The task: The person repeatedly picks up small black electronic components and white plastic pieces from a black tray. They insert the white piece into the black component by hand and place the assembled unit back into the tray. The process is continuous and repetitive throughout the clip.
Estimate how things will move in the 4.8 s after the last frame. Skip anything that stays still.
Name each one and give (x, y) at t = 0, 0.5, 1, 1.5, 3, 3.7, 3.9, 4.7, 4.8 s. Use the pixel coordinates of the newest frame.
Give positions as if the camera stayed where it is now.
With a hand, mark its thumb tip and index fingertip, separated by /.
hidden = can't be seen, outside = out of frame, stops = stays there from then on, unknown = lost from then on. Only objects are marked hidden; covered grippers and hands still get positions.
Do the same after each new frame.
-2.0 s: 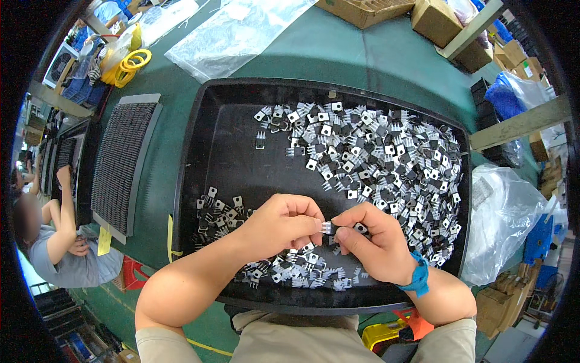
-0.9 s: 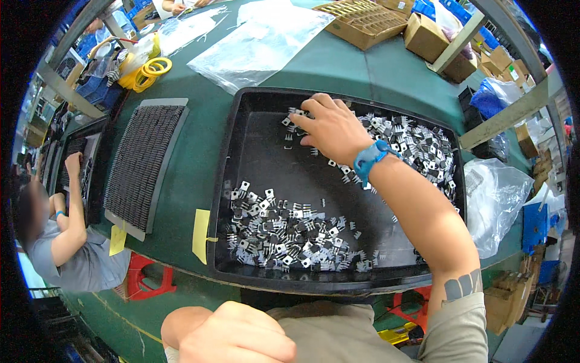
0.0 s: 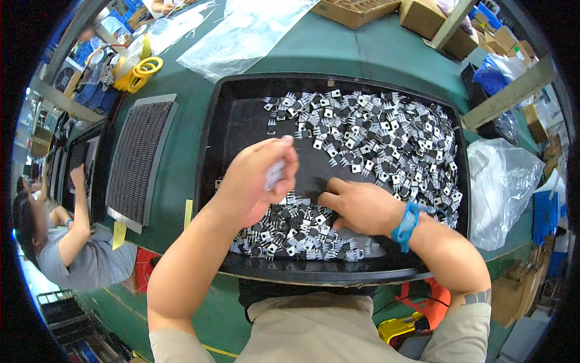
handful of white plastic pieces: (275, 174) (292, 191) (310, 205) hidden (315, 201) (310, 191) (313, 193) hidden hidden
black three-pin component: hidden (320, 206) (329, 184) (369, 178) (342, 202) (348, 198) (348, 195) hidden hidden
left hand: (288, 139)/(290, 161) (314, 167)/(320, 182) (323, 169)/(332, 195) (330, 181)/(334, 190) (332, 209)/(334, 207) (330, 200)/(334, 200) (334, 202)/(333, 205) (320, 173)/(324, 181) (322, 175)/(325, 183)
right hand: (336, 221)/(331, 205) (333, 209)/(333, 202) (324, 192)/(328, 177) (372, 183)/(375, 178) (352, 206)/(341, 195) (353, 204)/(346, 192) (352, 203)/(346, 190) (342, 201)/(348, 195) (343, 201)/(349, 195)

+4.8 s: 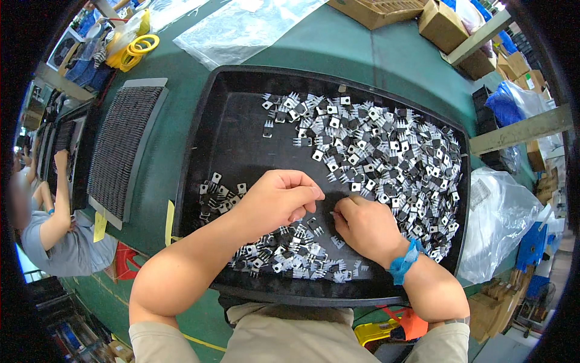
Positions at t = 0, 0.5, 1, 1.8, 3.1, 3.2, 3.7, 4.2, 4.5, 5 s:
handful of white plastic pieces: hidden hidden (300, 199) (303, 206) (303, 187) (304, 185) (306, 189) (304, 192) (300, 192) (303, 200)
white plastic piece: hidden (318, 190) (323, 203) (327, 212) hidden hidden hidden hidden hidden hidden
black three-pin component: hidden hidden hidden hidden hidden hidden (321, 252) (341, 226) (346, 222) (346, 216)
white plastic piece: hidden hidden hidden hidden hidden hidden hidden (322, 197) (325, 202) (329, 213)
left hand: (319, 193)/(321, 201) (320, 192)/(319, 198) (325, 209)/(323, 209) (327, 219)/(326, 217) (319, 195)/(327, 187) (320, 192)/(327, 184) (317, 195)/(325, 189) (323, 197)/(331, 194) (321, 199)/(328, 195) (327, 208)/(332, 208)
right hand: (337, 218)/(344, 212) (327, 226)/(323, 209) (351, 216)/(354, 203) (347, 219)/(345, 205) (322, 245)/(321, 234) (312, 256)/(313, 243) (320, 258)/(324, 246) (341, 236)/(329, 200) (347, 230)/(345, 210) (349, 225)/(348, 210)

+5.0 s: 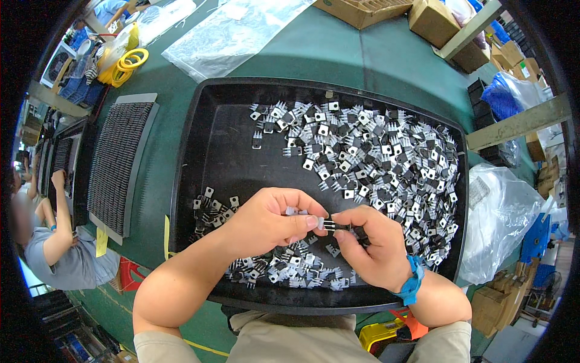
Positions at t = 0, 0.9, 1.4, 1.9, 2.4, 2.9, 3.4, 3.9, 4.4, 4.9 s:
black three-pin component: hidden hidden hidden (314, 260) (336, 224) (331, 226) (331, 228) hidden hidden hidden
white plastic piece: hidden hidden hidden (311, 197) (319, 218) (320, 224) (321, 228) hidden hidden hidden
left hand: (317, 219)/(323, 218) (321, 231)/(319, 234) (308, 203)/(320, 196) (309, 200)/(321, 194) (318, 215)/(323, 218) (320, 224)/(324, 227) (319, 230)/(317, 233) (306, 213)/(321, 204) (309, 200)/(319, 199) (313, 211)/(322, 203)
right hand: (341, 235)/(339, 220) (339, 220)/(339, 212) (315, 259)/(316, 251) (312, 264)/(313, 255) (344, 231)/(342, 221) (338, 235)/(333, 225) (332, 234)/(332, 221) (328, 238)/(330, 234) (335, 285)/(336, 276) (341, 239)/(347, 225)

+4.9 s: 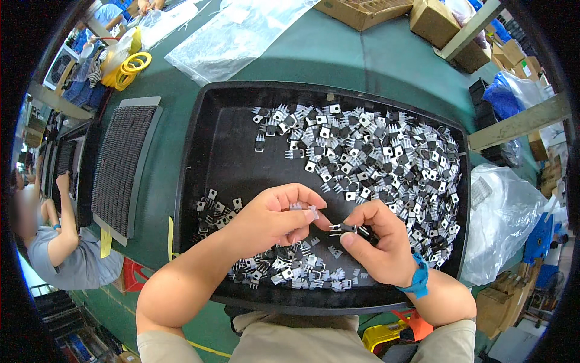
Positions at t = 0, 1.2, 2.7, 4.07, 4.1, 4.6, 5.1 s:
white plastic piece: (314, 213) (321, 230) (325, 223) hidden hidden hidden hidden
left hand: (314, 213)/(323, 204) (319, 218)/(324, 224) (320, 223)/(319, 227) (320, 226)/(322, 228) (317, 218)/(320, 221) (314, 203)/(320, 193) (315, 205)/(320, 195)
right hand: (342, 240)/(348, 227) (337, 239)/(342, 227) (338, 233)/(344, 223) (331, 232)/(329, 222) (332, 231)/(330, 221) (308, 269)/(294, 258) (306, 274)/(301, 266)

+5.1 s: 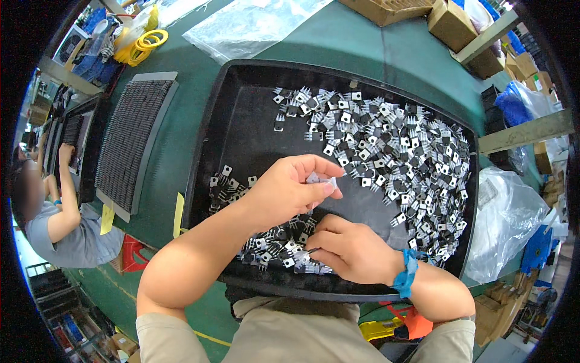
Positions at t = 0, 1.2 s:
handful of white plastic pieces: (316, 179) (320, 197)
black three-pin component: (310, 250) (351, 210)
white plastic piece: (332, 183) (337, 208)
left hand: (335, 187)/(339, 178) (336, 208)/(344, 201)
right hand: (319, 258)/(315, 248) (355, 217)/(354, 206)

